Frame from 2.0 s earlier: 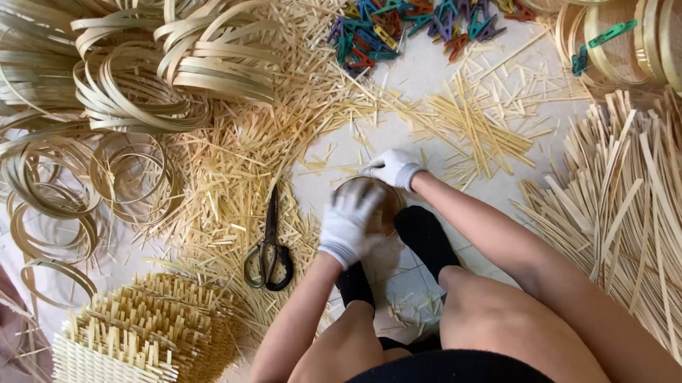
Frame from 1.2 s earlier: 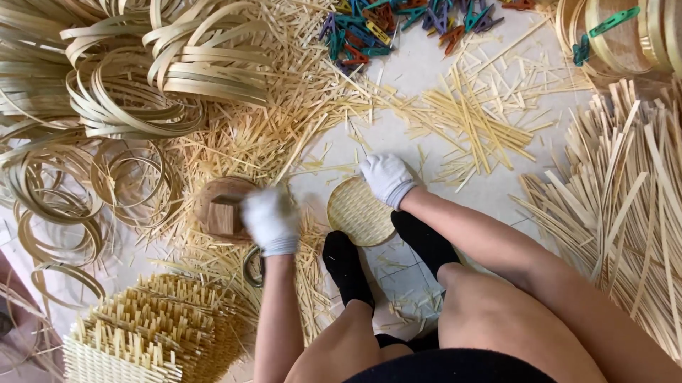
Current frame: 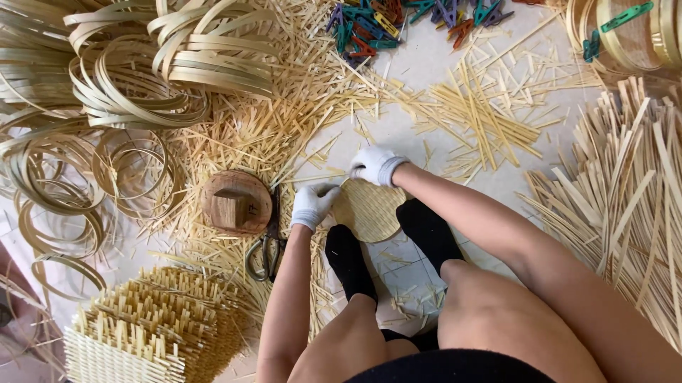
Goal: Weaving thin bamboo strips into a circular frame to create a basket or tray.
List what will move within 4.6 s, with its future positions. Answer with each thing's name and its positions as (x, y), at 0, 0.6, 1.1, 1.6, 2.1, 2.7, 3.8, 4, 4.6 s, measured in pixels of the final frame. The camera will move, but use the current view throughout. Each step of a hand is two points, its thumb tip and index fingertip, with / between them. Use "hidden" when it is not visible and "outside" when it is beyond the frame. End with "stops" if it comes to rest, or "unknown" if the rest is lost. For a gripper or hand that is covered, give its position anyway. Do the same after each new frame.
round woven bamboo tray: (369, 207) (367, 207) (365, 208) (365, 205) (364, 205) (354, 185) (365, 203) stops
long thin bamboo strip: hidden hidden hidden hidden hidden hidden (421, 120) (419, 119) (409, 131)
left hand: (338, 189)/(336, 186) (336, 185)/(334, 182) (331, 185)/(331, 181) (337, 184)/(334, 180) (333, 186)/(331, 183) (325, 188)/(319, 183) (334, 197)/(331, 180) stops
right hand: (353, 173)/(354, 172) (355, 172)/(356, 169) (375, 183)/(378, 175) (361, 169)/(358, 165) (346, 171)/(347, 169) (504, 147)/(505, 130) (359, 171)/(356, 166) (357, 172)/(354, 167) (353, 173)/(353, 166)

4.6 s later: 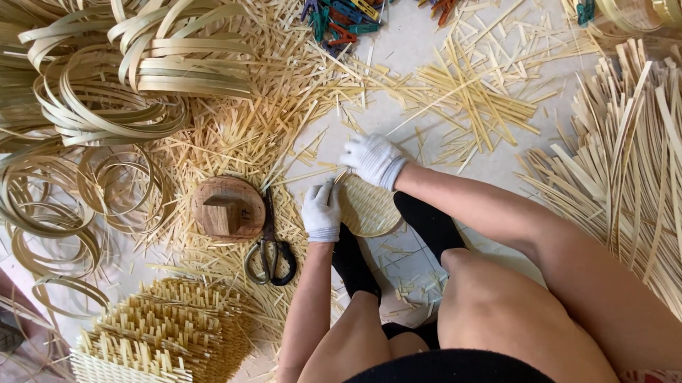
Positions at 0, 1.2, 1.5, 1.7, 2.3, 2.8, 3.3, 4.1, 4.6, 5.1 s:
round woven bamboo tray: (367, 202) (368, 200) (368, 197) (367, 199) (368, 185) (374, 183) (373, 194) (375, 194) (369, 195) (371, 198)
long thin bamboo strip: (405, 122) (426, 164) (420, 162) (379, 161) (375, 144) (342, 133) (409, 153) (430, 160) (359, 164) (360, 166)
teal plastic clothespin: hidden (365, 18) (386, 103) (357, 145) (333, 166) (341, 208) (355, 226) (360, 231) (397, 225) (398, 228)
left hand: (336, 186)/(332, 179) (341, 178)/(335, 179) (340, 177)/(332, 177) (340, 178)/(332, 178) (333, 182)/(328, 189) (341, 187)/(336, 185) (345, 205)/(337, 205) (349, 184)/(345, 170) (340, 200)/(329, 187) (341, 178)/(339, 178)
right hand: (350, 171)/(349, 163) (370, 42)/(353, 25) (377, 96)/(376, 92) (358, 152)/(350, 134) (371, 145)/(360, 142) (351, 139)/(354, 139) (367, 162)/(363, 153) (362, 167)/(360, 163) (376, 165)/(378, 157) (378, 167)/(376, 161)

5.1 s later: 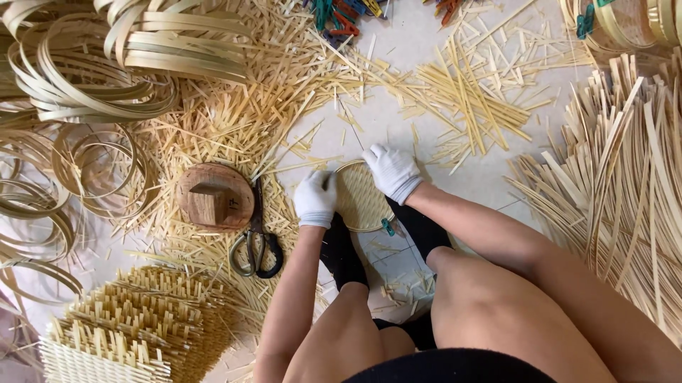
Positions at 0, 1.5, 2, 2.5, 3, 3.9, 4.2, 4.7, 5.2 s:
teal plastic clothespin: (388, 227) hidden (368, 163) hidden hidden hidden hidden (373, 171) (349, 168)
left hand: (333, 175)/(331, 174) (346, 170)/(342, 152) (326, 184)/(325, 178) (330, 186)/(326, 183) (331, 185)/(329, 179) (335, 173)/(330, 177) (335, 175)/(330, 176) (326, 184)/(324, 180) (334, 181)/(326, 181)
right hand: (370, 165)/(368, 159) (370, 159)/(364, 155) (363, 180)/(369, 152) (356, 172)/(358, 144) (355, 166)/(350, 160) (354, 165)/(358, 160) (352, 162)/(354, 157) (360, 184)/(365, 161) (347, 175)/(345, 162)

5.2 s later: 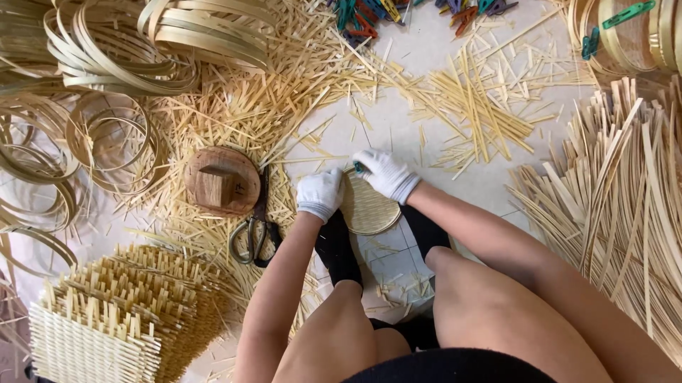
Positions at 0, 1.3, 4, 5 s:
round woven bamboo tray: (368, 199) (348, 169) hidden hidden
teal plastic clothespin: (360, 168) (373, 135) hidden hidden
square woven bamboo mat: (92, 347) hidden (112, 344) (104, 351)
left hand: (343, 180)/(336, 180) (316, 185)/(318, 176) (137, 284)/(127, 279) (122, 314)/(116, 306)
right hand: (358, 174)/(357, 161) (373, 143)/(370, 140) (504, 60)/(491, 52) (460, 97)/(454, 75)

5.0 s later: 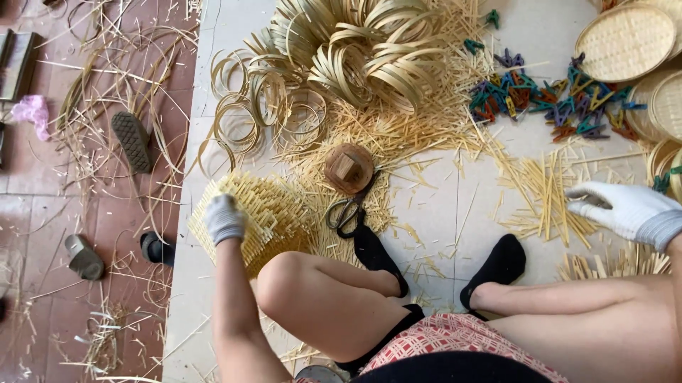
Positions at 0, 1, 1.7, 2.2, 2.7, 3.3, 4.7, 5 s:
round wooden mold with block handle: (348, 168) hidden (371, 159) (493, 180) (536, 185) (531, 182) (538, 173) (526, 179)
square woven bamboo mat: (216, 221) (477, 162) (492, 156) (464, 174) (457, 180) (458, 176) (456, 175) (453, 182)
left hand: (234, 210)/(234, 204) (403, 134)/(410, 128) (365, 166)/(351, 157) (444, 202)/(438, 148) (477, 209)/(482, 162) (475, 206)/(487, 155) (479, 201)/(489, 153) (474, 205)/(481, 152)
right hand: (571, 209)/(572, 194) (512, 172)/(510, 160) (539, 152)/(524, 150) (501, 169)/(486, 169) (515, 177)/(489, 173) (522, 171)/(490, 167) (521, 169)/(489, 165) (512, 172)/(498, 169)

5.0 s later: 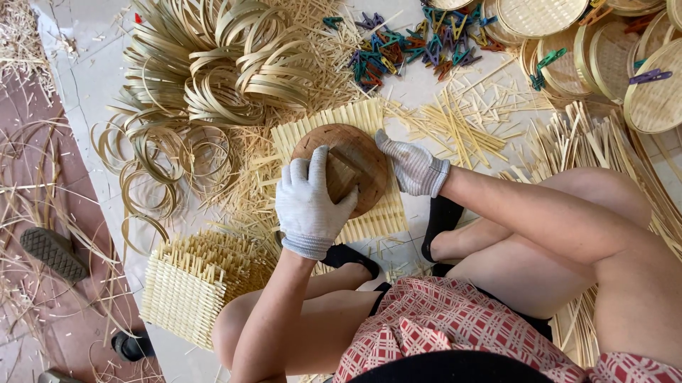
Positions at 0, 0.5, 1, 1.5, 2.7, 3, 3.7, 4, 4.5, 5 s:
round wooden mold with block handle: (340, 169) (341, 168) (356, 165) (369, 85) hidden hidden hidden hidden hidden hidden
square woven bamboo mat: (340, 171) (340, 170) (350, 168) (369, 87) (381, 186) (377, 176) (369, 169) (372, 170) (374, 174) (376, 180)
left hand: (353, 191)/(325, 145) (356, 190)/(325, 148) (407, 233)/(403, 206) (260, 198)/(250, 182) (356, 208)/(355, 190) (370, 204)/(371, 183) (383, 221)/(370, 177) (384, 216)/(375, 182) (382, 214)/(374, 181) (363, 209)/(375, 182)
right hand: (381, 134)/(371, 136) (379, 150)/(357, 145) (387, 150)/(369, 144) (414, 80)/(393, 61) (398, 205)/(381, 204) (405, 191)/(385, 195) (384, 218)/(377, 172) (380, 218)/(380, 176) (361, 162)/(356, 154) (393, 186)/(401, 170)

